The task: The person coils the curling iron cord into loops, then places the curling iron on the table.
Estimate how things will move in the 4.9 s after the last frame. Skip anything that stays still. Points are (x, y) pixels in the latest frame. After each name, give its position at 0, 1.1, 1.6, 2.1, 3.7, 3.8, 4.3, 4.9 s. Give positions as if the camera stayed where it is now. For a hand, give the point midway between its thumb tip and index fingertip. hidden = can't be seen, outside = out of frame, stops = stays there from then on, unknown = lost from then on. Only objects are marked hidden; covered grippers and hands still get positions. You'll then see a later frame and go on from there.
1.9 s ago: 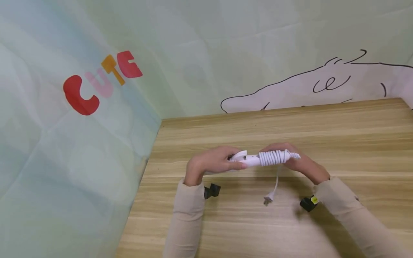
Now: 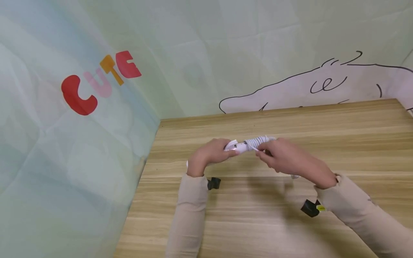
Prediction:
white curling iron with cord: (240, 148) (247, 154) (254, 164) (254, 164) (253, 164) (255, 169) (261, 179) (261, 182)
left hand: (227, 153) (230, 159) (238, 169) (240, 168) (238, 167) (241, 171) (250, 182) (252, 183)

